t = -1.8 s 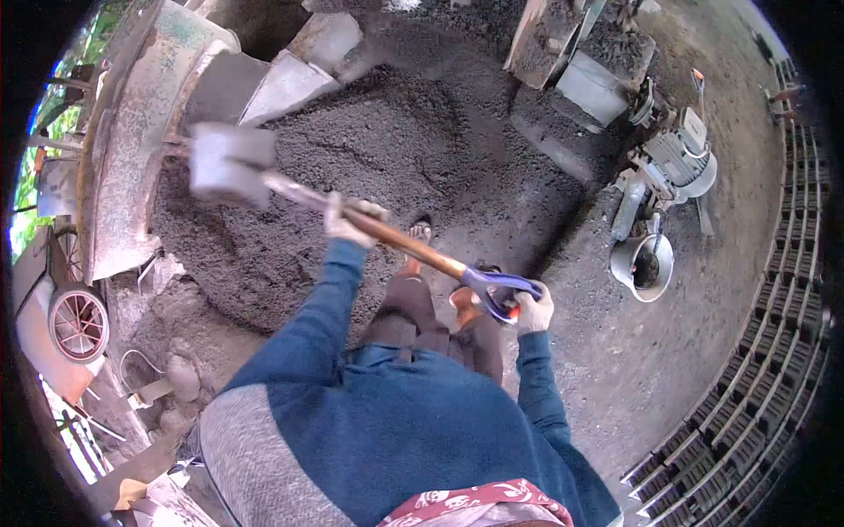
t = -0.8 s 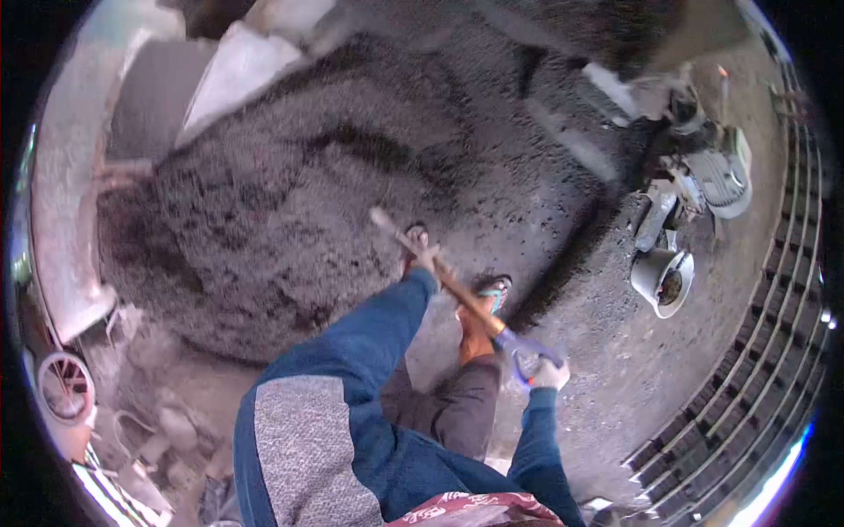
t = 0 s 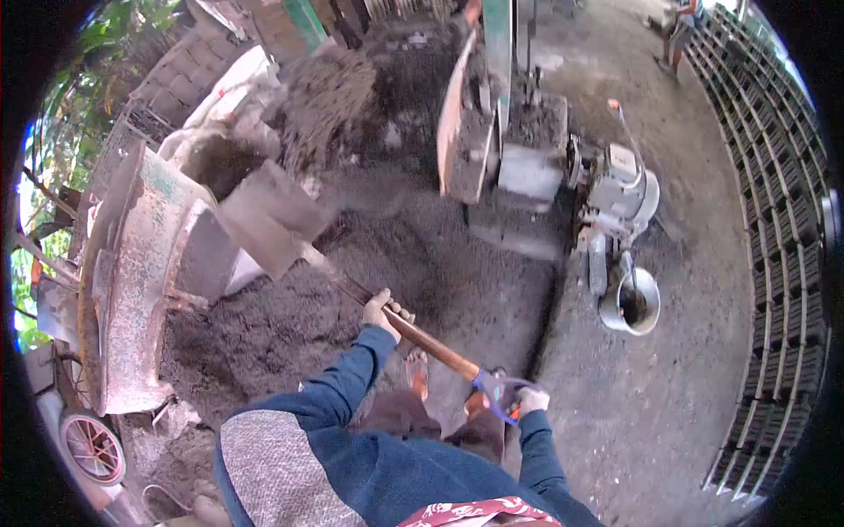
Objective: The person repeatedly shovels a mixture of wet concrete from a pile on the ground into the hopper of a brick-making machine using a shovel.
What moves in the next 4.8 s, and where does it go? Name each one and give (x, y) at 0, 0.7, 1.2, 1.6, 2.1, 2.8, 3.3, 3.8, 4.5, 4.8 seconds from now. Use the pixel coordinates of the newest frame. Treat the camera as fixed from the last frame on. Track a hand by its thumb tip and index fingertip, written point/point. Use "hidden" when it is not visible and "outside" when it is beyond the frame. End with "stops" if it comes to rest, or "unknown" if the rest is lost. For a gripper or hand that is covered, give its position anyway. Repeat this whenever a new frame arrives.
shovel with wooden shaft and purple grip: (376, 308) (439, 307) (416, 338) (386, 378) (399, 184) (358, 311) (519, 394) (456, 354) (401, 358) (405, 205)
left hand: (388, 290)/(390, 302) (447, 296)/(447, 303) (421, 328)/(423, 334) (390, 367)/(393, 376) (418, 159)/(423, 178) (346, 290)/(369, 303) (526, 385)/(525, 393) (456, 344)/(457, 351) (415, 346)/(412, 356) (412, 165)/(415, 189)
right hand: (518, 394)/(517, 393) (535, 358)/(541, 352) (511, 391)/(515, 389) (491, 457)/(494, 456) (508, 437)/(518, 446) (528, 393)/(527, 390) (589, 462)/(592, 460) (517, 398)/(516, 399) (493, 459)/(494, 458) (534, 423)/(545, 420)

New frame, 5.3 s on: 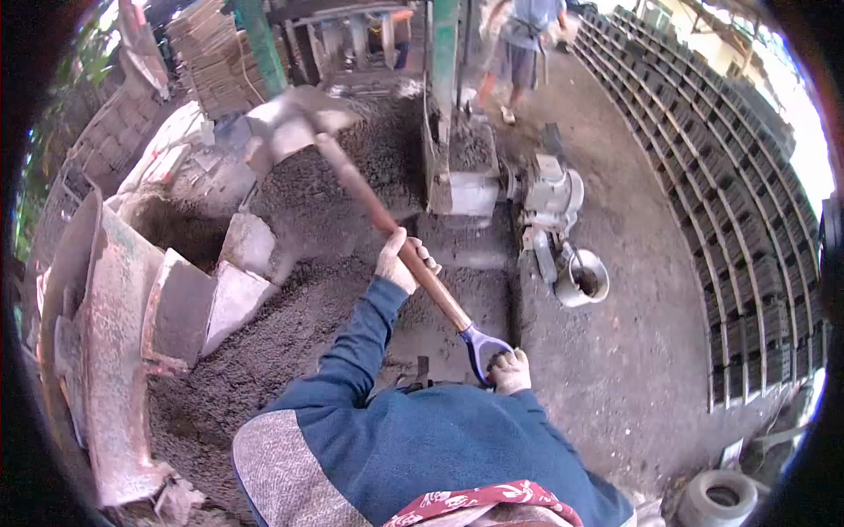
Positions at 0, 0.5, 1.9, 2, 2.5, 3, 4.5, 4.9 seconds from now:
shovel with wooden shaft and purple grip: (390, 232) (381, 365) (345, 243) (361, 252) (383, 258) (391, 245) (357, 411) (354, 413)
left hand: (399, 228)/(413, 243) (349, 347)/(360, 355) (344, 229)/(348, 231) (357, 236)/(361, 238) (381, 242)/(386, 245) (393, 237)/(397, 240) (354, 412)/(364, 420) (352, 411)/(362, 421)
right hand: (491, 374)/(494, 369) (517, 364)/(521, 356) (380, 257)/(376, 260) (412, 278)/(406, 283) (444, 281)/(439, 280) (430, 262)/(426, 264) (633, 523)/(621, 497) outside/(612, 525)

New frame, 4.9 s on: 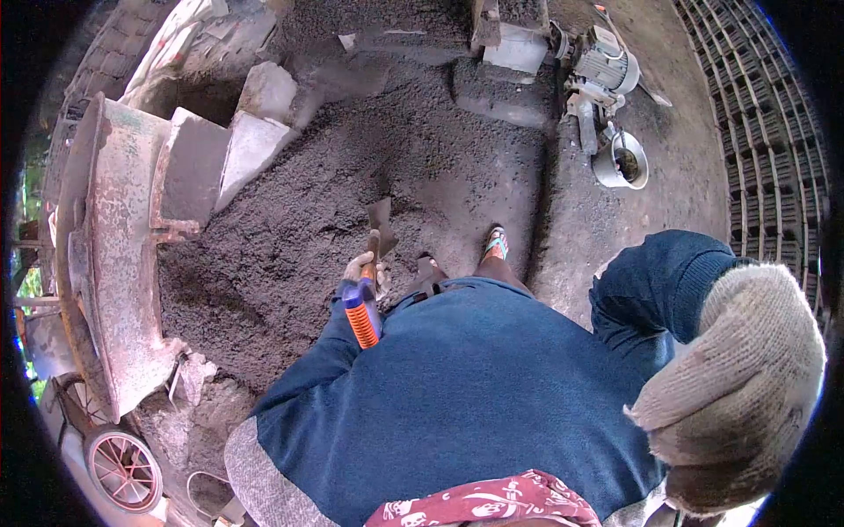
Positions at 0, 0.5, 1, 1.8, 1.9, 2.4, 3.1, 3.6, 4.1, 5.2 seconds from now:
shovel with wooden shaft and purple grip: (371, 253) (376, 255) (376, 256) hidden hidden hidden hidden (399, 217) (372, 216) (467, 167)
left hand: (368, 252)/(378, 263) (374, 246)/(384, 260) (375, 251)/(381, 266) (428, 232)/(428, 238) (448, 225)/(447, 231) (490, 205)/(487, 212) (459, 203)/(455, 209) (411, 220)/(410, 227) (380, 201)/(380, 206) (419, 150)/(429, 160)
right hand: (713, 465)/(748, 420) (687, 294)/(680, 222) (549, 318)/(548, 314) (552, 313)/(546, 320) (562, 304)/(558, 312) (590, 271)/(589, 275) (601, 275)/(597, 280) (589, 226)/(590, 227) (484, 144)/(487, 129) (606, 230)/(609, 219)

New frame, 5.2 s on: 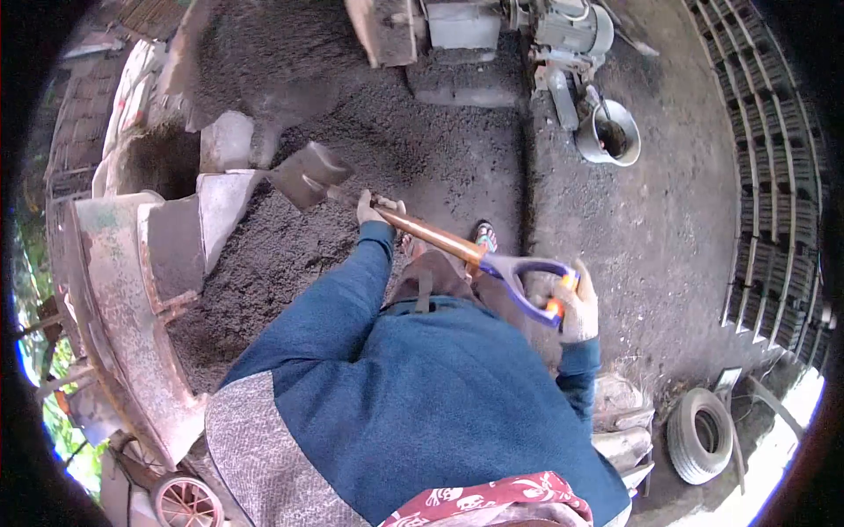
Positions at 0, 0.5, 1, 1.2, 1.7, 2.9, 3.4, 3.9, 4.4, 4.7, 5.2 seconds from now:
shovel with wooden shaft and purple grip: (402, 221) (511, 244) (464, 220) (467, 252) (425, 266) (328, 255) (394, 287) (383, 227) (334, 146) (306, 98) (291, 116)
left hand: (363, 192)/(376, 201) (520, 241)/(519, 248) (470, 212)/(473, 220) (472, 238)/(489, 244) (419, 241)/(425, 249) (276, 251)/(295, 253) (389, 297)/(388, 304) (361, 223)/(373, 236) (288, 125)/(326, 140) (271, 55)/(305, 65) (273, 55)/(279, 76)
right hand: (558, 288)/(569, 263) (579, 314)/(587, 311) (543, 268)/(546, 264) (583, 314)/(585, 306) (591, 338)/(595, 334) (516, 300)/(518, 293) (538, 363)/(540, 361) (534, 388)/(529, 386) (504, 405)/(497, 406) (441, 354)/(439, 361) (449, 340)/(454, 330)

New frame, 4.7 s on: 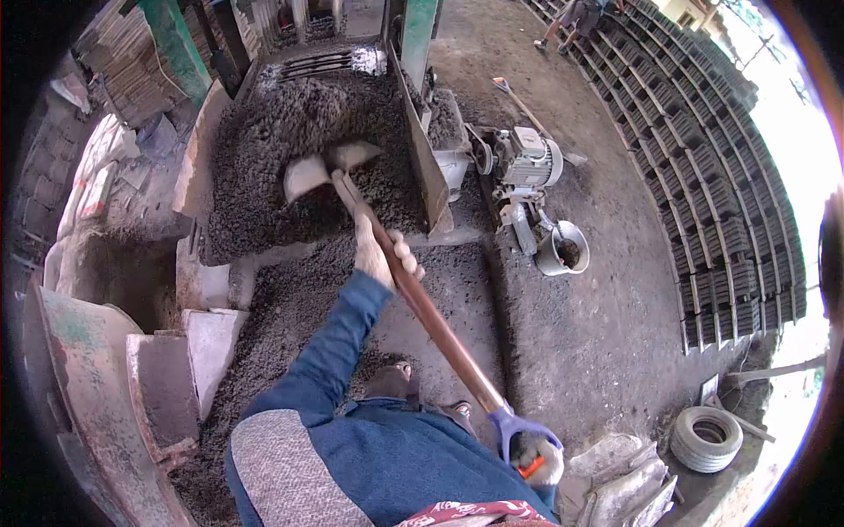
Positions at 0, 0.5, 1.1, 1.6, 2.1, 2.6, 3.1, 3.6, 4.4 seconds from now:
shovel with wooden shaft and purple grip: (400, 270) (403, 291) (464, 393) (459, 409) (456, 413) (433, 364) (472, 356) (519, 438) (393, 241)
left hand: (354, 216)/(395, 237) (379, 224)/(390, 250) (476, 372)/(479, 382) (460, 383)/(469, 394) (442, 414)/(478, 423) (401, 311)/(439, 331) (406, 238)/(444, 270) (436, 366)/(539, 374) (364, 202)/(385, 211)
right hand: (534, 450)/(532, 456) (538, 438)/(537, 431) (566, 515)/(560, 514) (550, 521)/(542, 517) outside/(532, 525) (508, 487)/(507, 483) (581, 471)/(577, 456) unknown

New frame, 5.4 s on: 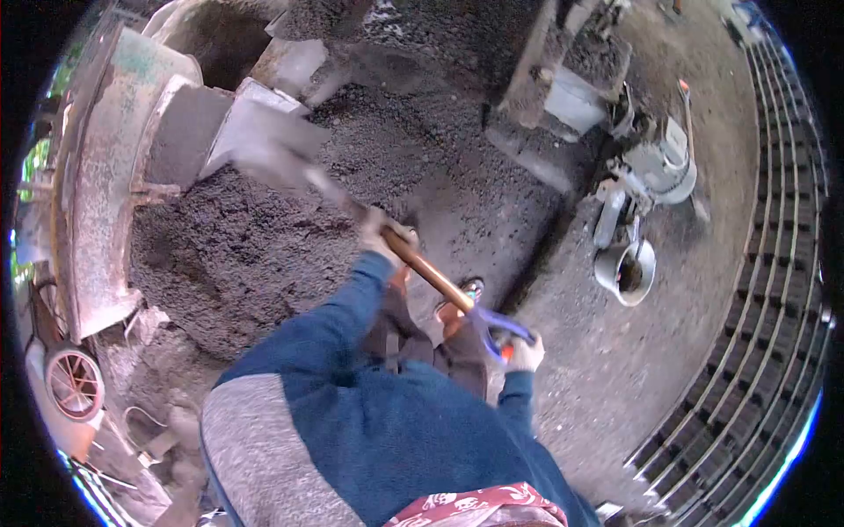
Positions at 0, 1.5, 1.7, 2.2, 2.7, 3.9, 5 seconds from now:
shovel with wooden shaft and purple grip: (382, 233) (379, 199) (378, 203) (486, 261) (434, 207) (467, 276) (427, 286)
left hand: (385, 209)/(391, 225) (410, 190)/(411, 199) (405, 190)/(412, 205) (500, 257)/(501, 266) (445, 199)/(446, 205) (479, 263)/(484, 275) (442, 274)/(443, 283)
right hand: (515, 337)/(522, 329) (494, 328)/(494, 330) (520, 316)/(519, 317) (540, 350)/(543, 346) (501, 287)/(506, 282) (560, 365)/(561, 361) (520, 376)/(523, 372)

